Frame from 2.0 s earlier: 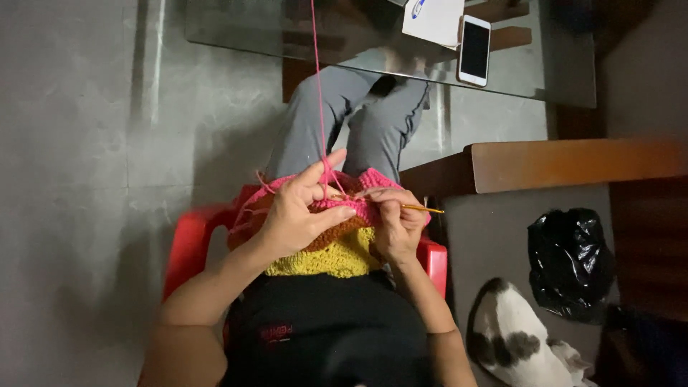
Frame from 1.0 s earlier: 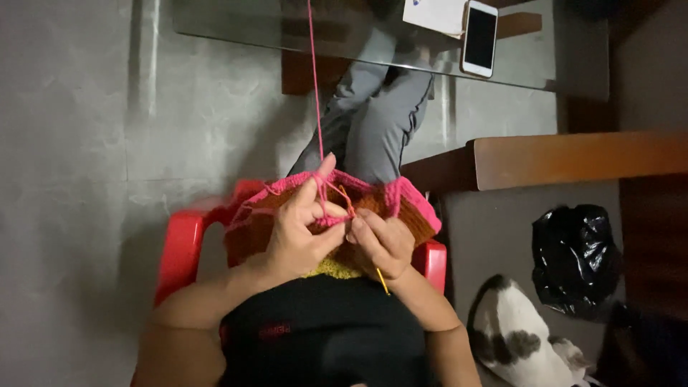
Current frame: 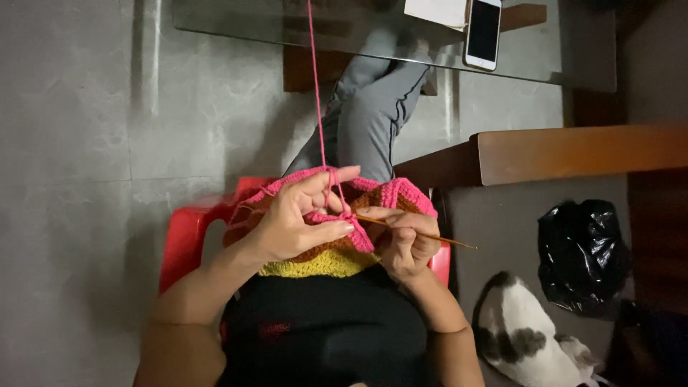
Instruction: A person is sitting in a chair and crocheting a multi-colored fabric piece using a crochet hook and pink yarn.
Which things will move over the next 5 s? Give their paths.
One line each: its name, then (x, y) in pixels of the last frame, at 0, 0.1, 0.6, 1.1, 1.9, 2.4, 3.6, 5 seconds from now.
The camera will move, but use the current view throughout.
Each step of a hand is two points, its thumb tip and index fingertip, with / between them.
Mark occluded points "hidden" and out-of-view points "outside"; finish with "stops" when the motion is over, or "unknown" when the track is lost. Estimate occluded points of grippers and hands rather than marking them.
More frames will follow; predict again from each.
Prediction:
orange crochet hook: (413, 231) (412, 231) (408, 223) (401, 238) (406, 228) (399, 222) (392, 213) (376, 211)
left hand: (352, 236)/(356, 172) (346, 235)/(357, 178) (340, 237)/(358, 197) (338, 231)/(352, 195) (345, 234)/(359, 183) (337, 231)/(358, 191) (353, 237)/(354, 161) (351, 216)/(327, 140)
right hand: (410, 232)/(394, 224) (415, 230)/(396, 225) (411, 222)/(391, 219) (403, 238)/(380, 239) (405, 229)/(388, 228) (402, 219)/(386, 220) (385, 212)/(371, 211) (362, 210)/(357, 204)

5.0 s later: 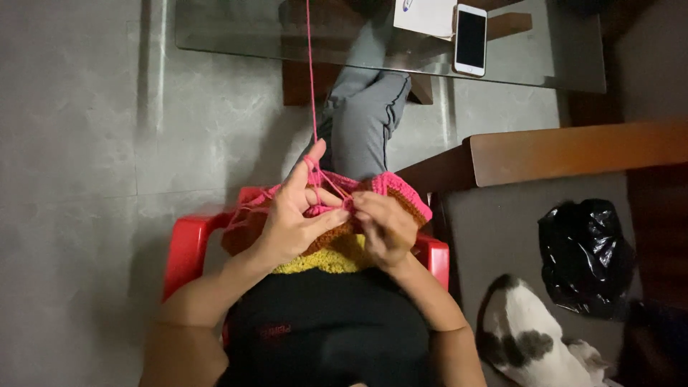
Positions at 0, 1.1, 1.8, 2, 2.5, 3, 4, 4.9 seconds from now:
orange crochet hook: (371, 213) (389, 216) (396, 221) (396, 222) (373, 220) (380, 220) (396, 205) (366, 241)
left hand: (346, 218)/(321, 147) (344, 213)/(324, 149) (336, 222)/(338, 158) (330, 220)/(342, 165) (348, 221)/(319, 145) (342, 227)/(319, 140) (342, 237)/(337, 161) (342, 236)/(342, 168)
right hand: (357, 213)/(352, 207) (383, 214)/(366, 203) (392, 219)/(377, 217) (387, 220)/(377, 221) (361, 218)/(353, 215) (375, 223)/(364, 208) (406, 198)/(386, 203) (348, 241)/(348, 228)

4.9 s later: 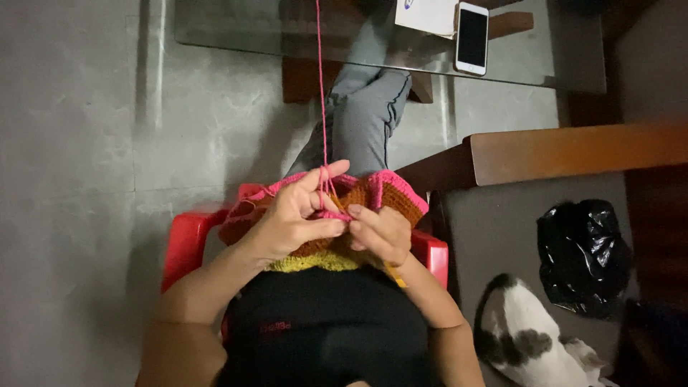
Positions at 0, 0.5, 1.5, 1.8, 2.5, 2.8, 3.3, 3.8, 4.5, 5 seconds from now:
orange crochet hook: (368, 239) (404, 225) (401, 230) (385, 223) (402, 228) (371, 242) (394, 234) (402, 241) (402, 217) (402, 214)
pink yarn strand: (323, 91) (315, 93) (310, 94) (320, 94) (321, 89) (309, 90) (307, 85) stops
left hand: (344, 232)/(344, 165) (343, 226)/(349, 177) (337, 218)/(341, 195) (351, 231)/(355, 196) (314, 255)/(332, 146) (343, 222)/(296, 140) (342, 225)/(309, 132) (335, 224)/(330, 141) (340, 223)/(338, 148) (342, 232)/(340, 156)
right hand: (349, 238)/(350, 225) (409, 227)/(388, 223) (409, 230)/(388, 225) (374, 222)/(360, 218) (387, 224)/(373, 227) (345, 231)/(348, 225) (390, 239)/(369, 223) (402, 242)/(382, 233) (404, 216)/(385, 216) (405, 213)/(385, 212)

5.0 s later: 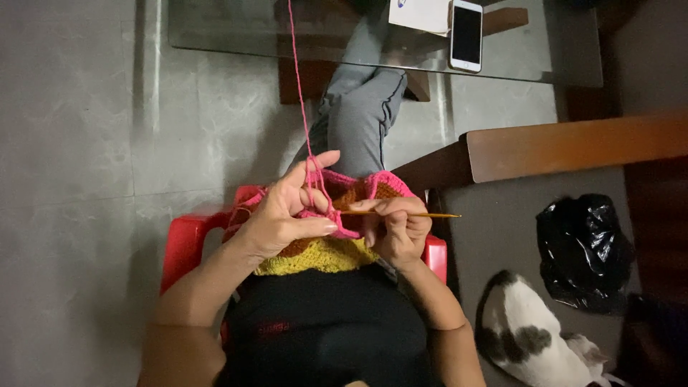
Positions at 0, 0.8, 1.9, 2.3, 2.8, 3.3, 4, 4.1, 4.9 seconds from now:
orange crochet hook: (398, 214) (383, 224) (368, 186) (366, 188) (368, 189) (370, 190) (369, 188) (368, 187) (365, 184)
pink yarn strand: (299, 86) (299, 92) (292, 82) (298, 79) (295, 78) (296, 76) (294, 76) (292, 75) (283, 78)
left hand: (337, 233)/(334, 157) (348, 233)/(352, 190) (329, 187)/(325, 186) (325, 187)/(323, 182) stops
right hand: (400, 212)/(380, 212) (370, 221)/(361, 218) unknown

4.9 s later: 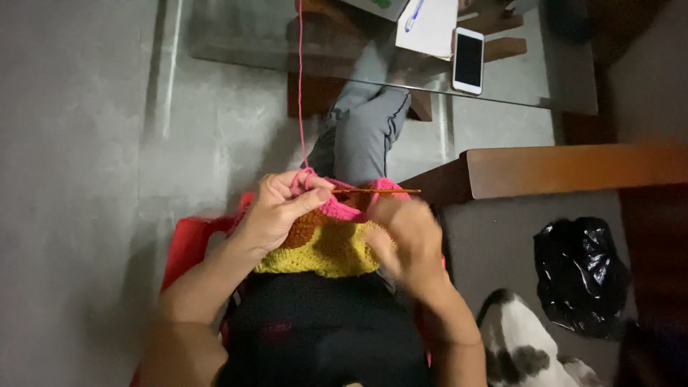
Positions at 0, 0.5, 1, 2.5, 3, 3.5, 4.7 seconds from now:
orange crochet hook: (372, 191) (386, 212) (368, 232) (389, 254) (376, 235) (360, 230) (394, 222)
pink yarn strand: (300, 88) (306, 92) (311, 97) (314, 109) (316, 109) (319, 105) (298, 107)
left hand: (332, 193)/(330, 189) (353, 222)/(333, 156) (345, 234)/(320, 149) (338, 226)/(345, 181) (347, 228)/(345, 172) (345, 226)/(341, 166) (315, 188)/(314, 200)
right hand: (365, 243)/(368, 214) (370, 203)/(360, 196) (354, 226)/(347, 215) (368, 254)/(359, 236) (347, 232)/(351, 221) (358, 240)/(346, 227) (389, 215)/(375, 222)

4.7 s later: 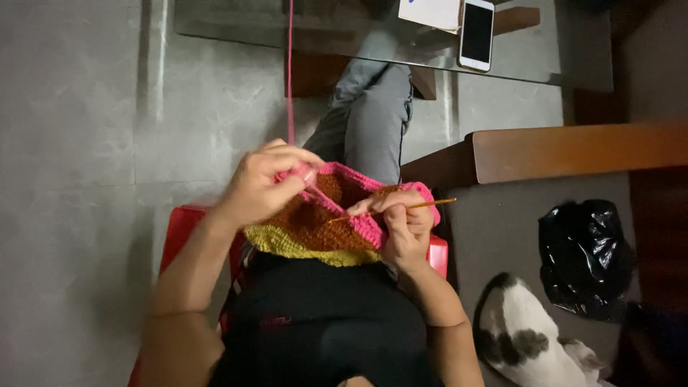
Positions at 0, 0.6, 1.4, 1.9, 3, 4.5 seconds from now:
orange crochet hook: (393, 210) (357, 224) (399, 230) (397, 228) (393, 234) (396, 243)
pink yarn strand: (289, 86) (318, 86) (315, 89) (320, 89) (318, 87) (313, 85)
left hand: (310, 174)/(309, 186) (348, 214)/(327, 140) (328, 221)/(345, 179) (326, 222)/(349, 173) (346, 225)/(349, 158) (330, 219)/(340, 169)
right hand: (388, 203)/(373, 210) (349, 218)/(346, 208) (408, 232)/(387, 224) (402, 231)/(382, 222) (390, 240)/(368, 225) (396, 253)/(376, 233)

